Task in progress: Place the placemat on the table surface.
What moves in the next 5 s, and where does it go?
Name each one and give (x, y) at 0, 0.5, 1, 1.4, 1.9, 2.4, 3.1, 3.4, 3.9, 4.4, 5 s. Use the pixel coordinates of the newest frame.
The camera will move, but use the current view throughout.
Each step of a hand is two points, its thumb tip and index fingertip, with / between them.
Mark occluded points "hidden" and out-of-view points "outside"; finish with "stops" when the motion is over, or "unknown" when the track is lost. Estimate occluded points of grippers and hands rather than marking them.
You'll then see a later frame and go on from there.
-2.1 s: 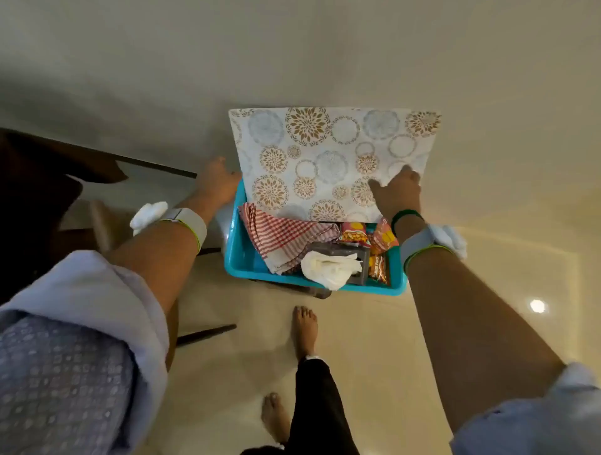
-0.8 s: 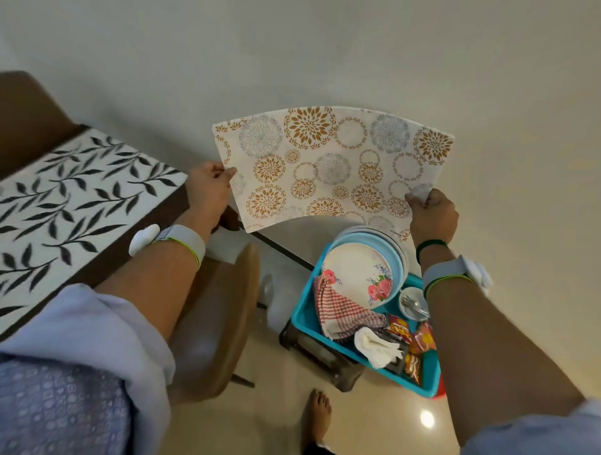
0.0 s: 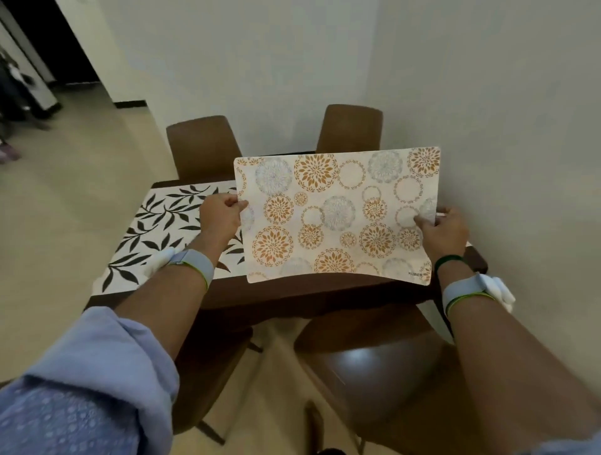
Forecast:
white placemat with circle pattern: (338, 213) (316, 241) (315, 251) (309, 251) (257, 234) (214, 214) (203, 203) stops
white placemat with circle pattern: hidden hidden hidden hidden (328, 270) (328, 270) (328, 270) (328, 270) (328, 270) (323, 265) (344, 229)
left hand: (246, 202)/(245, 200) (253, 224)/(249, 223) (263, 239)/(251, 233) (265, 253)/(256, 238) (215, 236)/(208, 226) (179, 219)/(170, 214) (178, 211)/(162, 206) (199, 211)/(189, 202) (264, 244)/(259, 230) (297, 253)/(289, 236) (319, 212)/(311, 201)
right hand: (414, 215)/(432, 211) (367, 220)/(377, 221) (357, 236)/(371, 233) (323, 245)/(339, 232) (270, 228)/(285, 217) (221, 208)/(234, 199) (211, 200)/(224, 192) (230, 207)/(243, 197) (301, 231)/(317, 221) (336, 247)/(350, 238) (354, 211)/(366, 205)

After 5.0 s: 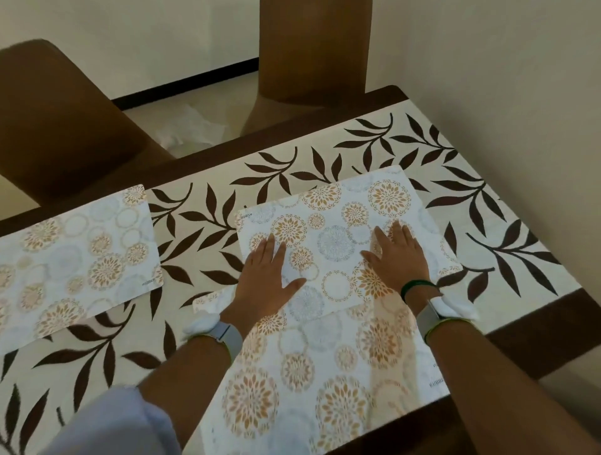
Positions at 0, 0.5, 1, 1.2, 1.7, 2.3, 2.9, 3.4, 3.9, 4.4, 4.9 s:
white placemat with circle pattern: (338, 244) (342, 182) (345, 168) (344, 167) (337, 153) stops
white placemat with circle pattern: (319, 352) (319, 352) (319, 352) (319, 352) (319, 352) (307, 330) (156, 404) (73, 451) outside outside outside
left hand: (303, 272)/(281, 237) (309, 199)/(289, 173) (315, 187)/(293, 163) (311, 185)/(289, 163) (278, 274)/(260, 250) (244, 439)/(214, 399) outside outside outside outside (266, 441)/(247, 382)
right hand: (365, 248)/(381, 225) (364, 179)/(377, 162) (368, 166)/(378, 150) (367, 168)/(383, 152) (349, 255)/(367, 237) (337, 380)/(357, 333) outside/(194, 407) outside outside outside/(216, 403) (341, 397)/(367, 353)

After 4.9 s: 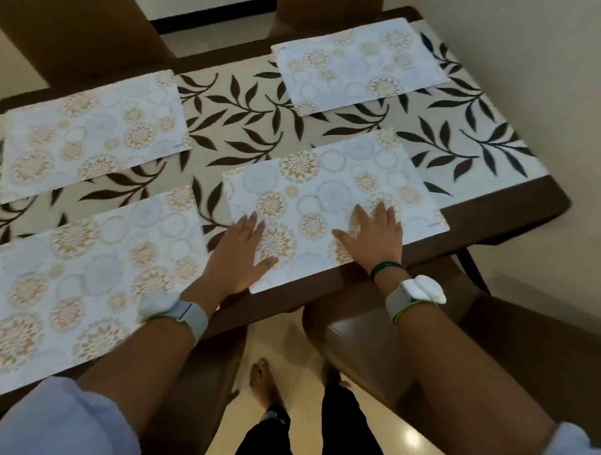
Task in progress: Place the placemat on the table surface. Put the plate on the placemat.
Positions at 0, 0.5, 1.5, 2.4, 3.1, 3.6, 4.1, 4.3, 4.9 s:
white placemat with circle pattern: (333, 202) (399, 185) (429, 175) (425, 182) stops
left hand: (276, 257)/(261, 219) (361, 231)/(340, 198) (388, 225)/(365, 192) (378, 210)/(350, 173) (496, 431)/(490, 315) outside outside outside outside
right hand: (337, 229)/(361, 205) (420, 208)/(438, 187) (444, 199)/(461, 179) (456, 189)/(491, 167) (594, 416)/outside outside outside outside outside

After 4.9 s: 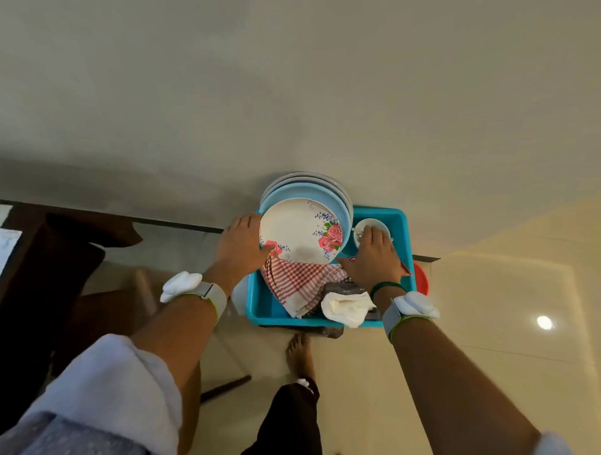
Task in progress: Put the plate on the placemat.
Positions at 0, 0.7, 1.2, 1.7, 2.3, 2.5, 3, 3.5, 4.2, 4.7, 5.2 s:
cream plate with pink roses: (300, 232) (303, 227) (296, 204) (117, 373) outside outside outside outside outside outside outside
light blue plate: (306, 211) (306, 213) (296, 196) (108, 356) outside outside outside outside outside stops
left hand: (276, 243)/(259, 215) (279, 217)/(265, 205) (254, 196)/(236, 192) outside unknown
right hand: (337, 257)/(369, 229) (333, 226)/(351, 218) (337, 199)/(357, 192) (241, 293)/(277, 258) outside outside outside outside outside outside outside

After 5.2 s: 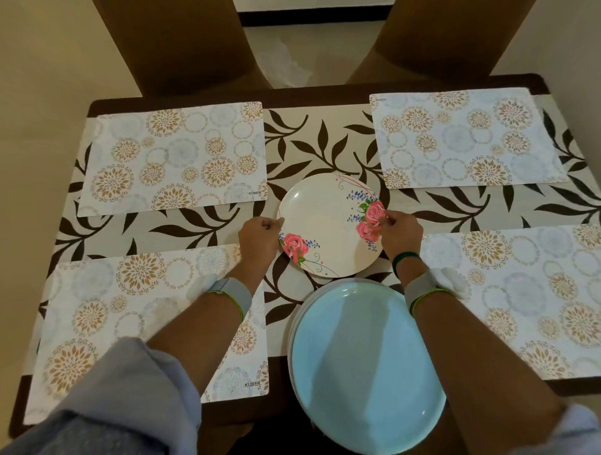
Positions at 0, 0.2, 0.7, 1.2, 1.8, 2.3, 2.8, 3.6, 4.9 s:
light blue plate: (367, 368) (367, 368) (362, 353) (366, 354) (193, 329) (160, 323) stops
light blue plate: hidden hidden hidden hidden (371, 368) (371, 368) (371, 368) (371, 367) (517, 303)
left hand: (282, 219)/(274, 222) (280, 240)/(272, 234) (311, 345)/(293, 335) (297, 372)/(286, 357) (112, 354)/(104, 347) (87, 346)/(77, 340) (192, 326)/(193, 320) (312, 348)/(302, 334) (467, 277)/(457, 284)
right hand: (390, 224)/(383, 227) (390, 240)/(392, 250) (426, 340)/(437, 329) (443, 364)/(449, 360) (245, 325)/(251, 322) (209, 318)/(218, 314) (299, 314)/(307, 303) (449, 363)/(452, 389) (598, 317)/outside

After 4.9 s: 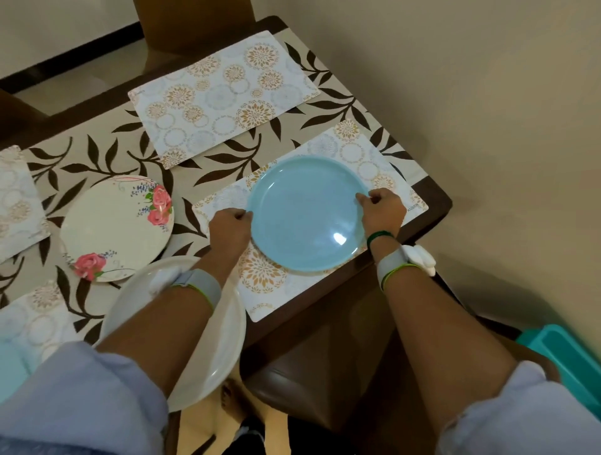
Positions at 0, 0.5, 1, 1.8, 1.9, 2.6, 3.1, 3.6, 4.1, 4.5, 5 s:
pale grey plate: (174, 333) (174, 333) (178, 333) (22, 277) (2, 268) outside outside stops
pale grey plate: hidden hidden hidden (235, 308) (235, 308) (235, 308) (235, 308) (235, 308) (211, 310) (216, 268) (242, 126)
left hand: (248, 213)/(250, 222) (148, 278)/(141, 269) (103, 362)/(106, 369) outside outside outside outside (65, 313)/(69, 308) (108, 361)/(112, 364) (117, 290)/(116, 304) (163, 102)/(159, 103)
right hand: (359, 192)/(371, 193) (236, 257)/(250, 246) (224, 279)/(230, 277) (74, 217)/(78, 223) (43, 210)/(45, 218) outside outside/(8, 193) (115, 244)/(134, 227) (230, 283)/(234, 275) (241, 223)/(245, 220) (264, 88)/(269, 88)

